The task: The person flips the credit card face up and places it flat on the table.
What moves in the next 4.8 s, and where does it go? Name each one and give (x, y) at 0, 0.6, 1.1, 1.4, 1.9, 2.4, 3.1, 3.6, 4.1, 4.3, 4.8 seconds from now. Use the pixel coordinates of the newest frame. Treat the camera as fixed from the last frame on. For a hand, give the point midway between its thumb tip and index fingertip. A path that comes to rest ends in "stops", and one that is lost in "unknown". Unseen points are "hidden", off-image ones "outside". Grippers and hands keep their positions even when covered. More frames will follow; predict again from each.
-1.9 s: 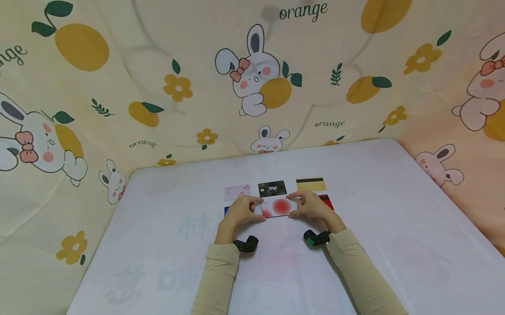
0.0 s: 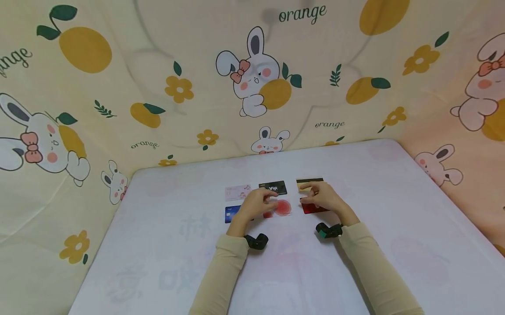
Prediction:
left hand: (282, 200) (295, 196) (298, 191) (299, 190) (298, 188) (298, 187) (299, 183) (300, 186) stops
right hand: (305, 195) (319, 187) (325, 184) (324, 184) (324, 184) (324, 185) (320, 184) (319, 185) (317, 182) stops

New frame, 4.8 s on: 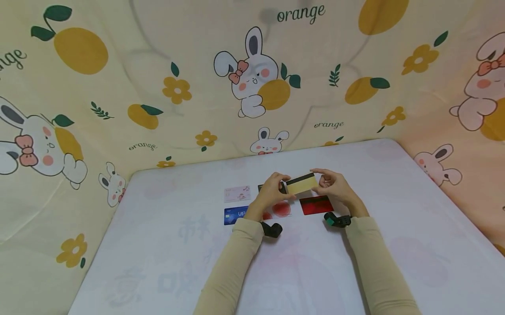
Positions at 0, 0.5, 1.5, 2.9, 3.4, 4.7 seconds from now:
left hand: (298, 188) (299, 188) (306, 181) (309, 183) (309, 180) (309, 173)
right hand: (316, 180) (317, 180) (314, 180) (311, 181) (311, 182) (305, 186)

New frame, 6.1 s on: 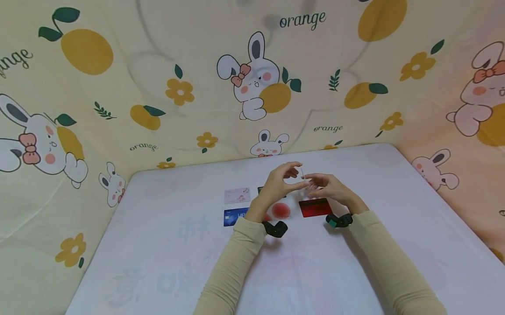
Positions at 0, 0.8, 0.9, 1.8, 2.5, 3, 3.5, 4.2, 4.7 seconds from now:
gold VIP card with black stripe: (304, 176) (305, 179) (306, 179) (307, 180) (308, 181) (308, 182) (308, 184) stops
left hand: (309, 174) (305, 178) (305, 179) (303, 181) (302, 182) (300, 184) stops
right hand: (310, 186) (314, 184) (315, 184) (320, 181) (322, 181) (323, 182) stops

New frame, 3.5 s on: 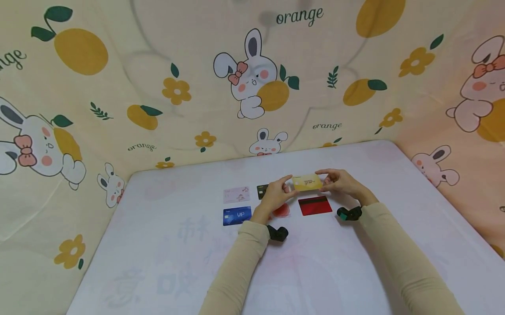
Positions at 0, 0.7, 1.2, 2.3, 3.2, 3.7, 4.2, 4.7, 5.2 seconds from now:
left hand: (300, 184) (299, 185) (298, 186) (298, 186) (297, 187) (299, 189) (301, 194) (307, 201) (309, 206)
right hand: (323, 182) (321, 183) (321, 183) (321, 183) (321, 183) (321, 184) (325, 189) (329, 196) (333, 201)

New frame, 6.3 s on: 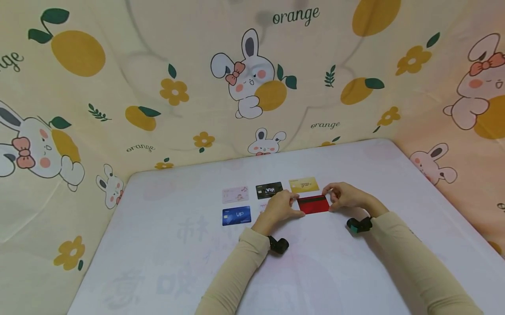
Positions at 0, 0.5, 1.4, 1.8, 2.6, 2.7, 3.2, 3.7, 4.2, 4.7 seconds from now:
left hand: (307, 206) (307, 209) (306, 204) (307, 205) (306, 205) (306, 206) (306, 205) (309, 198) (316, 195) (318, 196)
right hand: (330, 203) (330, 203) (329, 201) (329, 199) (329, 194) (329, 194) (328, 192) stops

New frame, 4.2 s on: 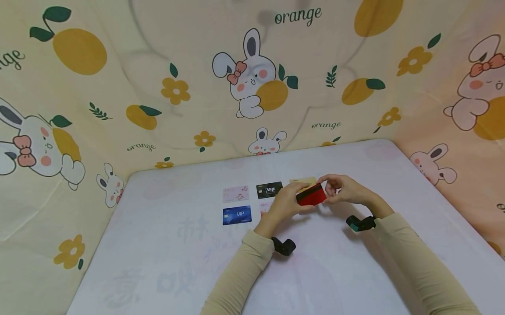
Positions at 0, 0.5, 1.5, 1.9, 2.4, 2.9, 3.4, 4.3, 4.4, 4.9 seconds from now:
right hand: (326, 194) (325, 195) (323, 195) (322, 195) (322, 198) (319, 199) (316, 197) (314, 204) (314, 203) (317, 200)

